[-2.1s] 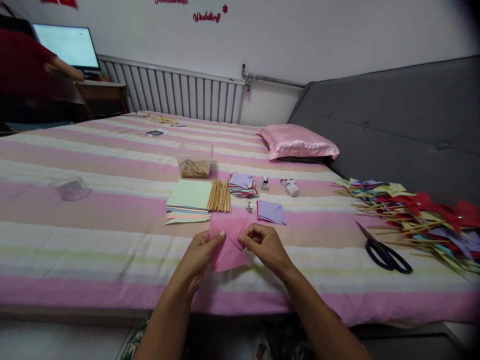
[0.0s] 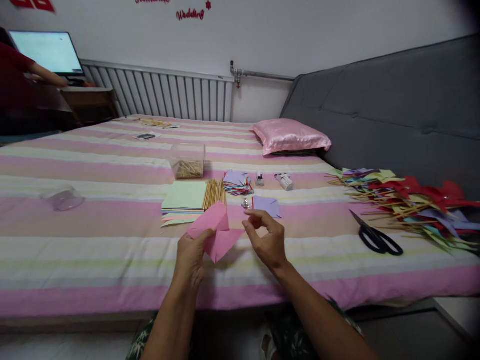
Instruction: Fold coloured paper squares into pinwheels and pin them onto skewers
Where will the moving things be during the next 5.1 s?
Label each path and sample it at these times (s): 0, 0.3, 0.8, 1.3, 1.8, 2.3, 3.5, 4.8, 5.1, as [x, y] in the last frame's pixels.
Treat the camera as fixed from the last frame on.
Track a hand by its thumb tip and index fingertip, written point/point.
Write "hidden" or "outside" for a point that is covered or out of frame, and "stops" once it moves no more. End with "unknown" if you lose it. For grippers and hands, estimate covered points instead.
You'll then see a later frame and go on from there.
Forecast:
pink paper pinwheel: [216, 233] [210, 231] [214, 230] [219, 226] [223, 226] [227, 226] [235, 234] [232, 241] [232, 240]
left hand: [219, 227]/[213, 223] [213, 227]/[206, 223] [219, 228]/[213, 222] [223, 227]/[217, 223] [230, 227]/[223, 227] [233, 228]/[227, 224] [227, 225]/[228, 227] [232, 238]/[229, 237] [232, 237]/[228, 238]
right hand: [246, 223]/[245, 213] [230, 253]/[215, 243] [223, 244]/[221, 242] [228, 231]/[230, 236] [230, 227]/[236, 236] [233, 226]/[243, 234] [241, 228]/[242, 214] [240, 235]/[239, 217] [239, 232]/[240, 218]

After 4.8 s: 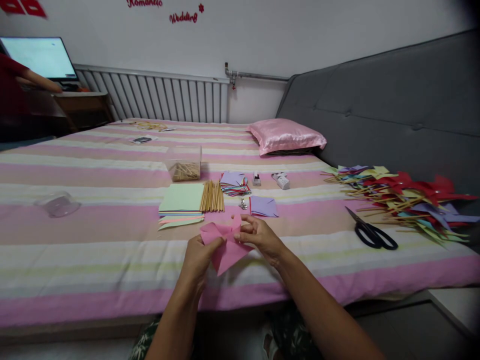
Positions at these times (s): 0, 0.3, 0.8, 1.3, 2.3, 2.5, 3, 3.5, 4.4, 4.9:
pink paper pinwheel: [228, 242] [228, 241] [209, 234] [212, 234] [221, 230] [222, 229] [220, 230] [228, 229] [234, 245] [230, 240]
left hand: [228, 238]/[225, 237] [228, 238]/[225, 239] [209, 229]/[203, 228] [214, 231]/[210, 230] [226, 230]/[224, 231] [228, 231]/[224, 231] [224, 229]/[220, 229] [232, 231]/[229, 226] [236, 240]/[231, 245] [231, 237]/[226, 244]
right hand: [235, 236]/[235, 218] [234, 233]/[237, 218] [235, 238]/[227, 224] [221, 250]/[215, 245] [226, 230]/[233, 235] [226, 232]/[233, 236] [226, 232]/[235, 229] [231, 228]/[241, 214] [233, 242]/[234, 219] [233, 233]/[236, 215]

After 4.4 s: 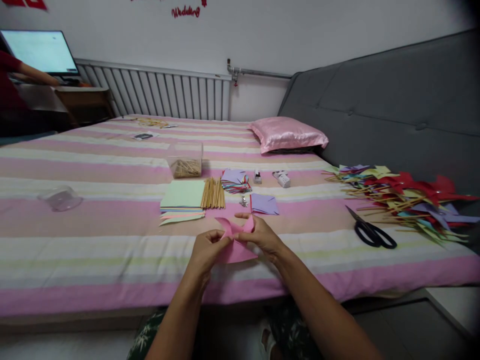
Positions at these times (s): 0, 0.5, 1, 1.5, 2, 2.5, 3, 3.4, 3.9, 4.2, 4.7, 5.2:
pink paper pinwheel: [235, 240] [231, 236] [226, 233] [212, 229] [215, 226] [220, 224] [223, 224] [225, 224] [226, 225] [225, 224] [209, 224] [211, 222]
left hand: [237, 236]/[232, 240] [232, 233]/[227, 239] [227, 232]/[222, 239] [213, 227]/[208, 229] [217, 227]/[212, 233] [221, 227]/[220, 229] [226, 228]/[223, 231] [227, 229]/[224, 232] [228, 229]/[226, 234] [226, 229]/[224, 234] [207, 227]/[207, 234] [211, 226]/[210, 234]
right hand: [234, 237]/[235, 216] [234, 229]/[236, 212] [244, 215]/[247, 205] [226, 255]/[213, 243] [218, 246]/[216, 244] [224, 231]/[226, 234] [225, 229]/[228, 234] [226, 229]/[230, 236] [226, 231]/[228, 235] [226, 232]/[227, 237] [246, 220]/[247, 213] [243, 214]/[243, 200]

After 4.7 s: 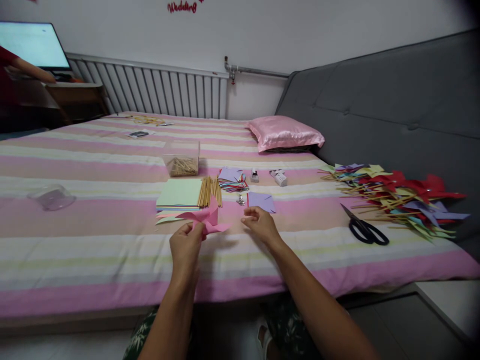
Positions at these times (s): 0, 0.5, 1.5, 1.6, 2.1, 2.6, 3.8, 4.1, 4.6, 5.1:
pink paper pinwheel: [205, 222] [208, 221] [212, 223] [212, 223] [211, 223] [212, 223] [213, 222] [217, 220] stops
silver thumbtack: hidden hidden [240, 211] [241, 211] [240, 215] [241, 218] [236, 213] [223, 228] stops
left hand: [203, 226]/[203, 233] [207, 225]/[206, 233] [210, 226]/[206, 238] [210, 226]/[206, 239] [210, 226]/[206, 238] [210, 226]/[208, 237] [213, 225]/[210, 235] [218, 226]/[214, 234] [223, 225]/[218, 237] [223, 226]/[221, 231]
right hand: [243, 218]/[243, 212] [240, 212]/[240, 199] [245, 214]/[239, 210] [247, 215]/[241, 213] [245, 218]/[239, 217] [246, 218]/[239, 219] [238, 216]/[236, 217] [224, 229]/[223, 229] stops

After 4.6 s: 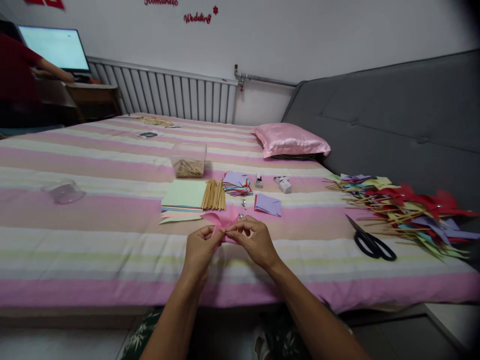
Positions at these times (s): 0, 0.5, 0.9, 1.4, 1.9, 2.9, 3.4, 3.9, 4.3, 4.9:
pink paper pinwheel: [223, 223] [224, 223] [225, 221] [226, 221] [228, 222] [227, 222] [227, 221] [229, 223] [231, 225] [235, 232]
left hand: [228, 229]/[223, 240] [228, 229]/[226, 234] [230, 230]/[228, 233] [230, 228]/[228, 231] [230, 228]/[226, 234] [230, 228]/[226, 237] [232, 228]/[226, 237] [231, 229]/[220, 240] [232, 230]/[226, 237] [234, 232]/[233, 229]
right hand: [228, 232]/[227, 232] [230, 231]/[229, 233] [233, 229]/[234, 230] [230, 229]/[231, 227] [229, 231]/[230, 230] [230, 231]/[231, 232] [230, 230]/[232, 232] [232, 230]/[238, 229] [232, 232]/[235, 216] [234, 232]/[232, 229]

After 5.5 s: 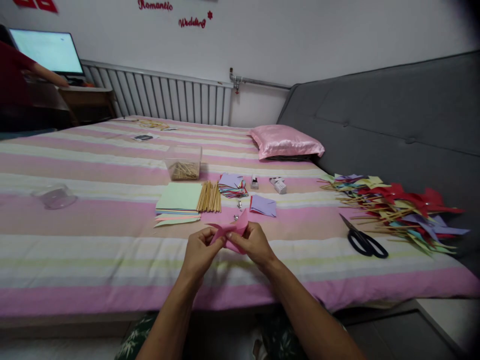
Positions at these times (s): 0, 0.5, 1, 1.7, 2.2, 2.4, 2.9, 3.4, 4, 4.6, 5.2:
pink paper pinwheel: [230, 233] [250, 217] [251, 214] [263, 203] [259, 207] [258, 208] [255, 211] [248, 212] [237, 234] stops
wooden skewer: hidden hidden [211, 192] [213, 199] [230, 230] [226, 229] [224, 229] [218, 222] [219, 228] stops
left hand: [231, 237]/[226, 240] [213, 214]/[211, 217] [217, 203]/[214, 201] [216, 204]/[215, 209] [215, 225]/[212, 225] [211, 227]/[208, 227] [212, 218]/[202, 204] [217, 213]/[218, 210] [217, 230]/[222, 239] [220, 234]/[226, 230] [218, 235]/[225, 230]
right hand: [226, 234]/[225, 235] [249, 213]/[253, 219] [250, 211]/[250, 214] [266, 204]/[266, 205] [262, 206]/[263, 207] [259, 208]/[262, 211] [254, 210]/[261, 217] [250, 211]/[254, 216] [237, 230]/[236, 230] stops

